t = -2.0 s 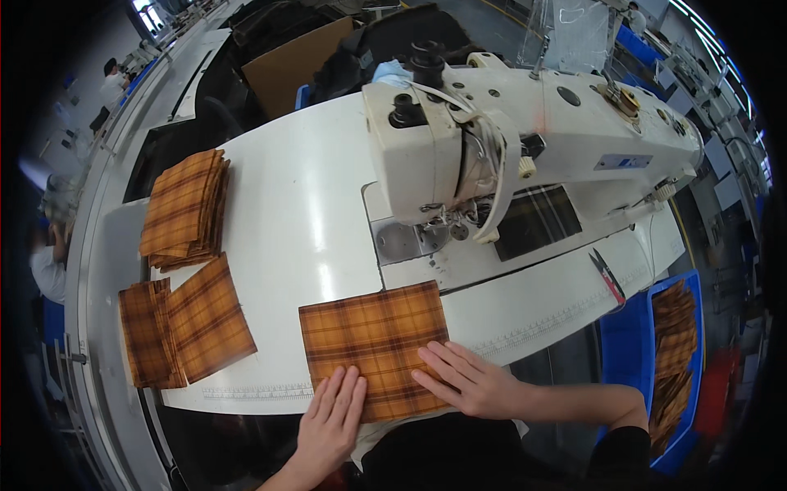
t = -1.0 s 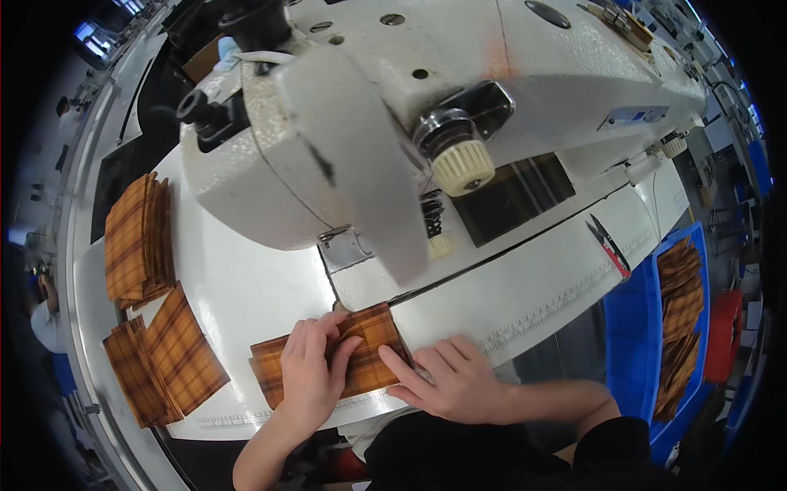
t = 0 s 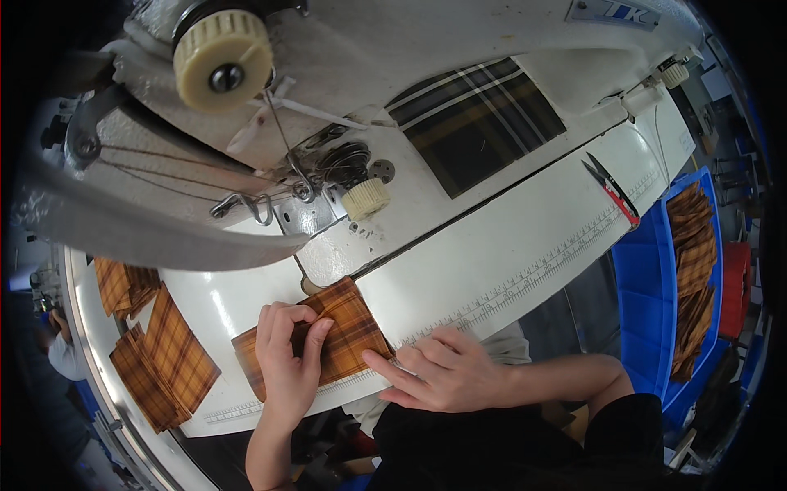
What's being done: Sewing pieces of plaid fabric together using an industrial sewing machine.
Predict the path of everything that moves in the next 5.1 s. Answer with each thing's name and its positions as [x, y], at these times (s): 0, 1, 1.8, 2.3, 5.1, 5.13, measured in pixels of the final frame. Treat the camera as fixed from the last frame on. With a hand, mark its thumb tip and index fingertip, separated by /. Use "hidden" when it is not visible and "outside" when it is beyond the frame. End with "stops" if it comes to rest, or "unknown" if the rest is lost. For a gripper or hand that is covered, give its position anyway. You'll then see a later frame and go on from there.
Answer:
orange plaid fabric piece: [316, 340] [304, 340] [264, 321] [241, 309] [329, 363] [329, 363]
left hand: [327, 321]/[312, 321] [348, 334]/[350, 309] [331, 271]/[332, 254] [340, 266]/[341, 247] [339, 354]/[357, 323] [339, 355]/[357, 325]
right hand: [386, 393]/[370, 356] [400, 390]/[388, 349] [376, 307]/[366, 248] [380, 294]/[405, 267] [396, 374]/[378, 327] [397, 374]/[379, 326]

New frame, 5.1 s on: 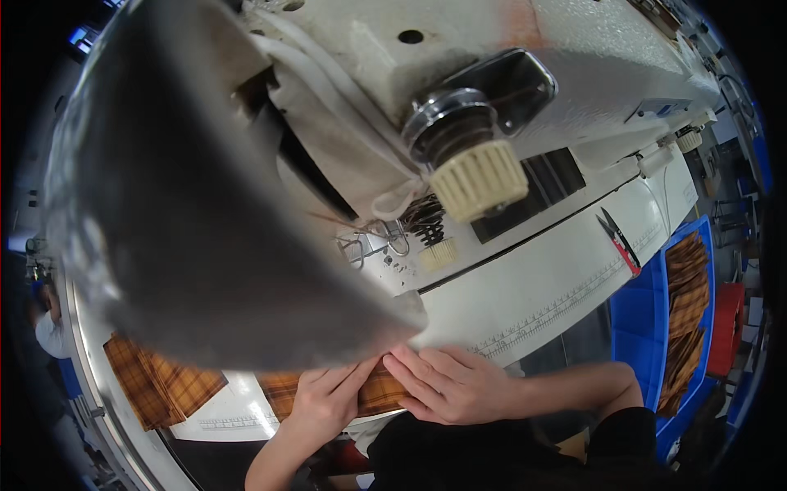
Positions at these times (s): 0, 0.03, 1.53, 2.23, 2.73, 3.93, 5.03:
orange plaid fabric piece: [344, 384] [344, 384] [256, 327] [306, 306] [311, 295] hidden [129, 388]
left hand: [353, 376]/[375, 349] [352, 377]/[375, 350] [340, 286]/[345, 273] [262, 320]/[255, 286] [251, 304]/[246, 277] [346, 272]/[349, 275] [100, 379]/[94, 378]
right hand: [408, 398]/[397, 354] [408, 399]/[398, 353] [395, 309]/[429, 284] [404, 324]/[382, 282] [415, 358]/[400, 297] [418, 277]/[420, 261] [438, 257]/[413, 247]

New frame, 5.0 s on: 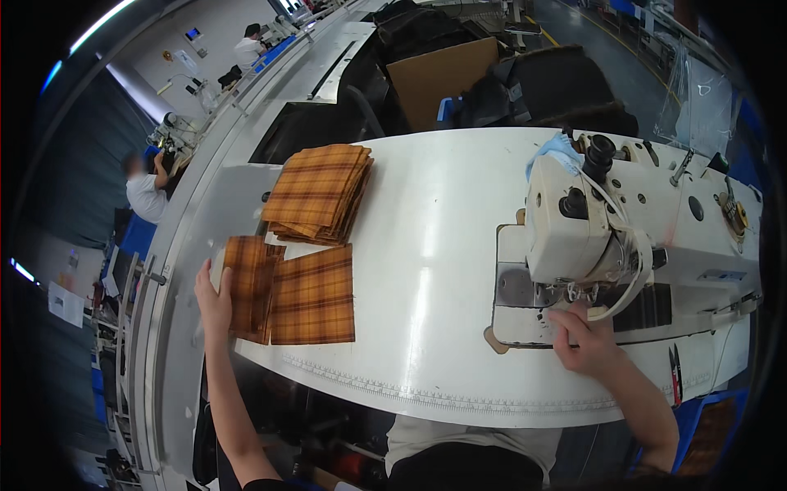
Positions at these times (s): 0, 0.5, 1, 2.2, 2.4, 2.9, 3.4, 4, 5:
orange plaid fabric piece: [312, 296] [313, 291] [313, 286] [315, 285] [320, 283] [204, 240] [450, 372] [452, 369] [461, 371]
left hand: [217, 261]/[210, 256] [324, 330]/[326, 322] [321, 320]/[320, 316] [285, 287]/[289, 281] [307, 292]/[310, 294] [159, 262]/[175, 244] [463, 430]/[472, 409] [390, 366]/[377, 367] [466, 366]/[462, 358]
right hand: [563, 331]/[555, 315] [473, 386]/[457, 368] [366, 355]/[350, 325] [348, 343]/[341, 317] [364, 329]/[361, 312] [352, 341]/[336, 320] [489, 436]/[483, 408] [500, 395]/[509, 371] [476, 434]/[483, 406]

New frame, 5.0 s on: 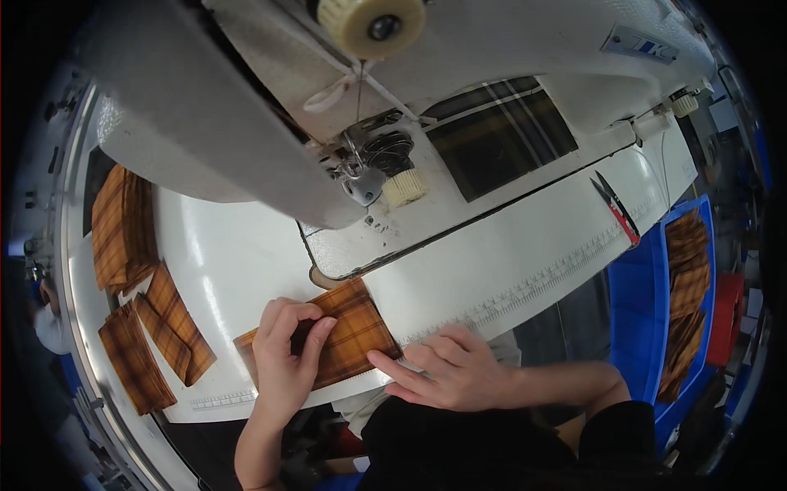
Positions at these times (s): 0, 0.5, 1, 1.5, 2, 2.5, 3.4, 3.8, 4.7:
orange plaid fabric piece: [320, 336] [320, 338] [314, 340] [298, 315] [296, 281] hidden hidden hidden [321, 346]
left hand: [329, 321]/[316, 316] [328, 322]/[315, 319] [328, 319]/[320, 319] [356, 323]/[353, 277] [336, 265]/[336, 241] [331, 259]/[334, 247] [313, 241]/[315, 221] [272, 245]/[278, 213] [358, 337]/[361, 298]
right hand: [395, 386]/[376, 359] [396, 386]/[378, 356] [397, 386]/[383, 353] [393, 370]/[388, 314] [378, 306]/[372, 234] [384, 297]/[403, 255] [403, 258]/[407, 225] [397, 250]/[400, 224] [406, 369]/[389, 326]

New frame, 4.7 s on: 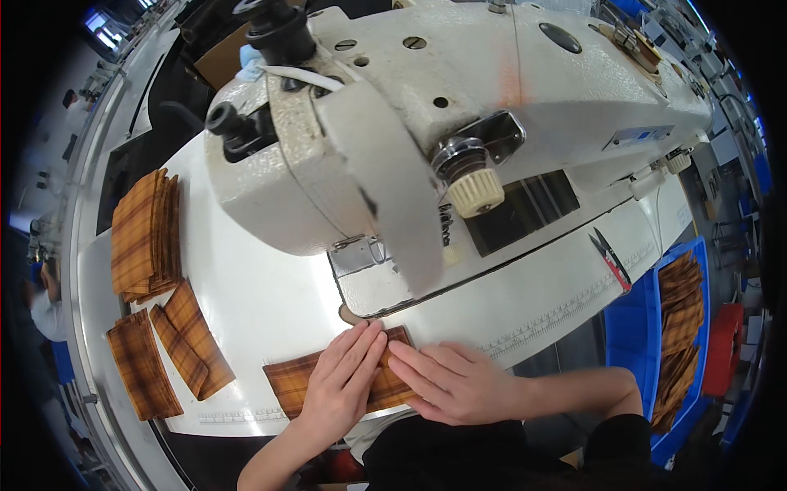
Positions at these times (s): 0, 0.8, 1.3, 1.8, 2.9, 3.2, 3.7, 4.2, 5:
orange plaid fabric piece: [341, 374] [335, 348] [321, 317] [316, 318] [316, 305] [323, 302] [329, 300] [330, 296] [326, 288]
left hand: [375, 368]/[381, 334] [366, 345]/[372, 301] [362, 313]/[363, 295] [355, 307]/[360, 287] [359, 293]/[357, 284] [364, 293]/[367, 278] [365, 289]/[367, 271] [368, 286]/[375, 264] [375, 284]/[384, 247]
right hand: [416, 399]/[405, 360] [401, 371]/[398, 310] [402, 330]/[416, 294] [399, 314]/[437, 297] [411, 290]/[422, 276] [450, 221]/[446, 214] [462, 202]/[459, 208] [468, 290]/[476, 275] [720, 107]/[705, 98]

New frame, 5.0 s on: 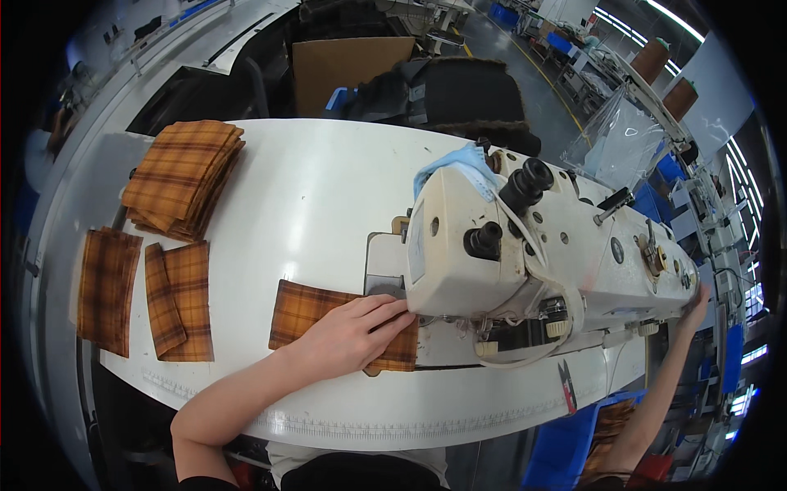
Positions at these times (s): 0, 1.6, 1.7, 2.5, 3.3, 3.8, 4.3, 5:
orange plaid fabric piece: [344, 324] [269, 297] stops
red and black thread snips: [567, 385] [520, 402] [513, 402] [445, 388] [427, 362] [423, 466] [456, 418] [473, 374]
thin brown sewing thread: hidden [465, 378] [456, 378] [432, 330] [407, 334] [402, 392] [402, 408] [404, 306]
left hand: [385, 339]/[409, 314] [427, 379]/[422, 378] [424, 395]/[419, 393] [436, 309]/[437, 318] [416, 302]/[414, 314] [409, 437]/[426, 424] [379, 410]/[390, 406] [391, 310]/[391, 308]
right hand: [707, 287]/[697, 277] [507, 389]/[500, 377] [498, 386]/[489, 373] [429, 381]/[443, 344] [418, 361]/[414, 343] [417, 460]/[408, 445] [438, 423]/[460, 410] [685, 296]/[709, 288]

